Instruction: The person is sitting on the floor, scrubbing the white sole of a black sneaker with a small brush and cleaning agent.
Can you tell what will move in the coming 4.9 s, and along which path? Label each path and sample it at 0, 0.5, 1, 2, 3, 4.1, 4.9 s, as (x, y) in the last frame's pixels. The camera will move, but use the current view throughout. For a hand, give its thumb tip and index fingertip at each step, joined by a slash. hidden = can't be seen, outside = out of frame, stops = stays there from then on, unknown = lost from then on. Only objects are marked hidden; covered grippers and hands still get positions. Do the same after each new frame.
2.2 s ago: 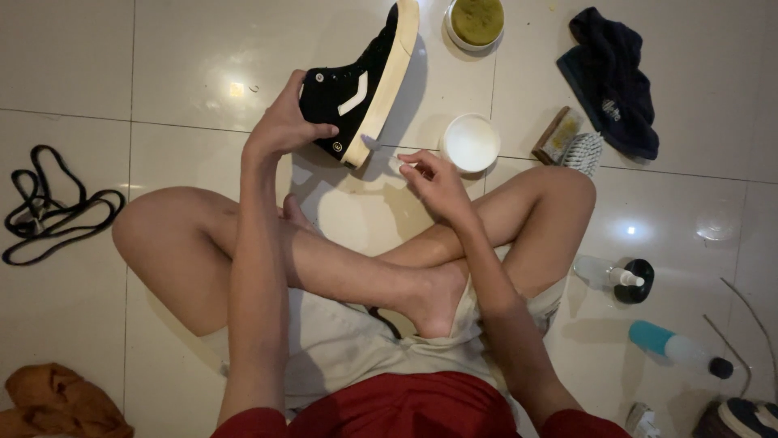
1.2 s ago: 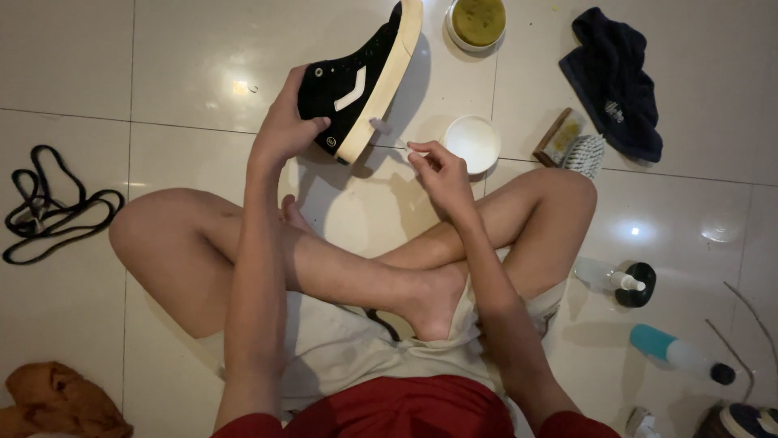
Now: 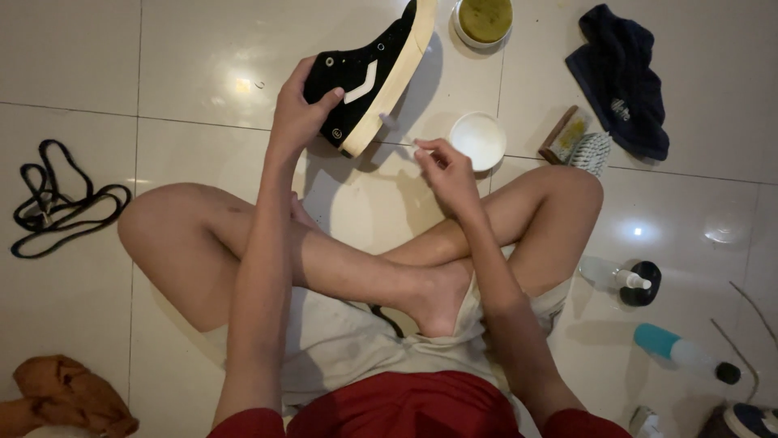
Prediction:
toothbrush with purple head: (405, 139) (394, 153) (397, 151) (407, 137) (398, 154) (409, 140) (403, 142)
left hand: (336, 97)/(328, 61) (334, 95)/(329, 60) (335, 97)/(328, 59) (343, 101)/(322, 58) (347, 108)/(332, 73) (344, 105)/(322, 65) (319, 93)/(283, 76)
right hand: (419, 156)/(414, 149) (407, 167)/(404, 161) (411, 164)/(407, 157) (420, 155)/(415, 147) (409, 168)/(406, 163) (422, 156)/(418, 149) (414, 157)/(413, 150)

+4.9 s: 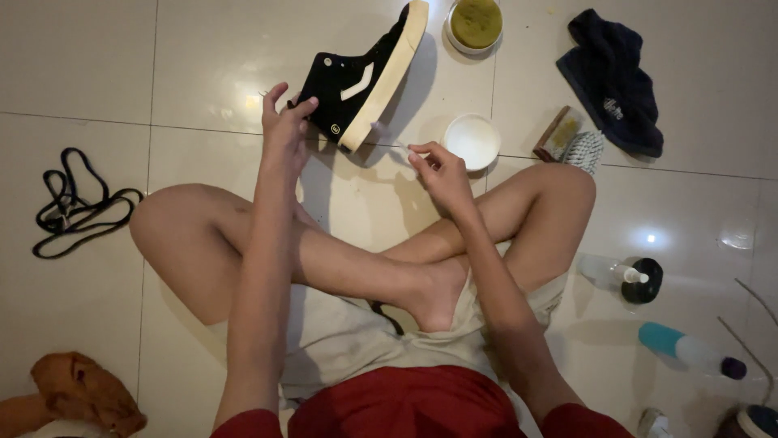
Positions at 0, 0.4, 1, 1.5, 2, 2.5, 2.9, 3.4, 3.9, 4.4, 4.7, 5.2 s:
toothbrush with purple head: (400, 144) (398, 144) (400, 143) (396, 148) (389, 154) (399, 144) (404, 135) (402, 127) (387, 143) (397, 135) (387, 144) (388, 143)
left hand: (319, 97)/(285, 83) (316, 95)/(285, 89) (332, 93)/(314, 95) (328, 89)/(323, 97) (321, 91)/(324, 98) (322, 93)/(324, 100) (320, 95)/(327, 104) stops
right hand: (411, 157)/(410, 151) (409, 156)/(407, 149) (410, 156)/(407, 150) (404, 161)/(401, 155) (401, 166)/(397, 158) (406, 160)/(402, 151) (412, 151)/(408, 146) (411, 140)/(407, 131) (394, 155)/(394, 148) (406, 149)/(403, 141) (397, 155)/(394, 147) (397, 153)/(396, 145)

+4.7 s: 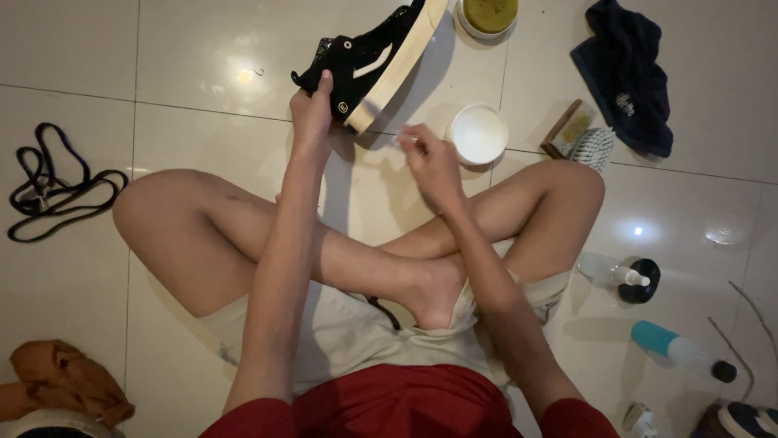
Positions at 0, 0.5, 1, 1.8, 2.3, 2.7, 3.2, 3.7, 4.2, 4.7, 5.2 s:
toothbrush with purple head: (393, 129) (393, 128) (396, 131) (397, 128) (399, 127) (400, 133) (403, 131) (406, 123) (391, 138) (381, 146) (400, 128)
right hand: (403, 141)/(399, 133) (403, 139)/(402, 130) (405, 145)/(402, 135) (407, 144)/(402, 144) (410, 141)/(410, 132) (410, 152)/(411, 143) (412, 145)/(410, 143) (414, 139)/(414, 134) (401, 151)/(399, 144) (395, 158)/(394, 152) (407, 144)/(410, 137)

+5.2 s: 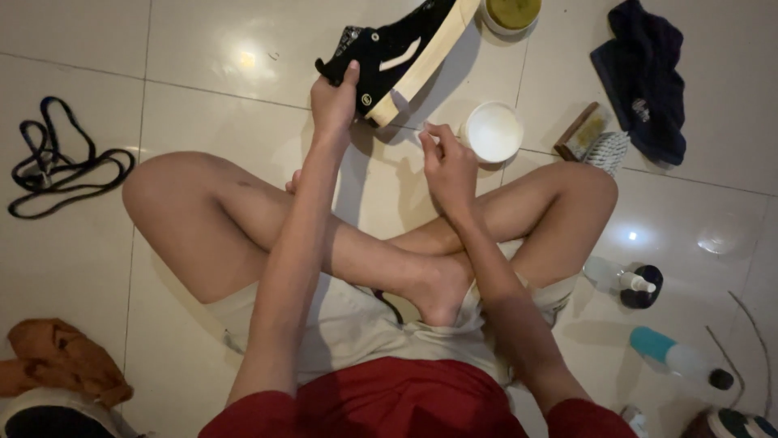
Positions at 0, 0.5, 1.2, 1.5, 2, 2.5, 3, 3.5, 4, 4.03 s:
toothbrush with purple head: (417, 123) (397, 140) (412, 129) (411, 130) (409, 131) (422, 120) (405, 138) (421, 126) (406, 138) (406, 137)
right hand: (423, 140)/(426, 132) (409, 152)/(412, 145) (422, 146)/(420, 140) (421, 146)/(417, 138) (418, 146)/(416, 143) (429, 135)/(425, 131) (414, 149)/(411, 147) (428, 139)/(427, 141) (414, 150)/(412, 146) (418, 147)/(415, 143)

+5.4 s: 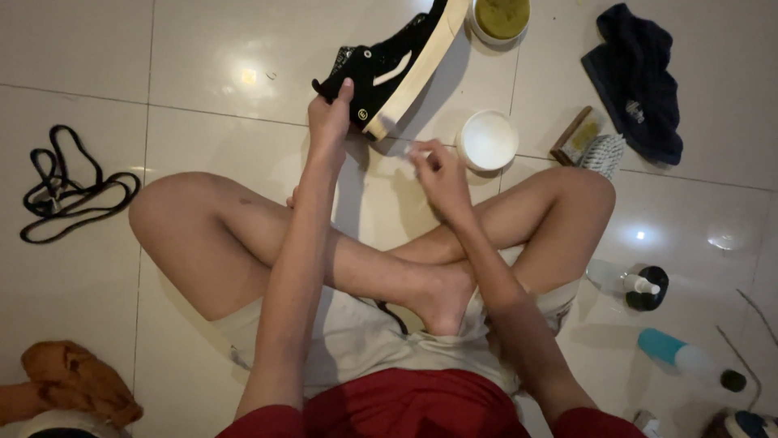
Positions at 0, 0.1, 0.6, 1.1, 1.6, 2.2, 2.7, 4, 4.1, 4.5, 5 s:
toothbrush with purple head: (406, 145) (398, 151) (418, 128) (400, 149) (419, 132) (408, 141) (408, 143) (418, 130) (401, 149) (401, 147) (405, 144)
right hand: (415, 158)/(412, 154) (407, 161)/(405, 155) (423, 143)/(421, 140) (410, 162)/(408, 157) (427, 150)/(426, 147) (413, 154)/(413, 151) (413, 153)/(413, 148) (423, 145)/(419, 142) (407, 162)/(406, 156) (407, 157)/(405, 152) (410, 154)/(409, 147)

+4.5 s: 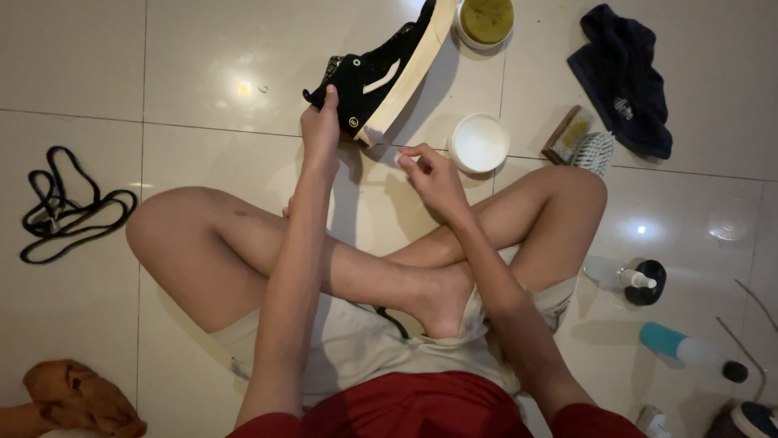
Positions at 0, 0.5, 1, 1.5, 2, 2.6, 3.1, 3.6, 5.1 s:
toothbrush with purple head: (394, 152) (397, 148) (410, 135) (398, 146) (401, 145) (399, 146) (397, 148) (409, 133) (406, 137)
right hand: (400, 162)/(398, 157) (403, 158)/(402, 151) (416, 149)/(412, 144) (403, 156)/(403, 154) (405, 153)/(405, 150) (403, 156)/(403, 151) (402, 157)/(400, 153) (417, 146)/(413, 142) (412, 150)/(408, 146)

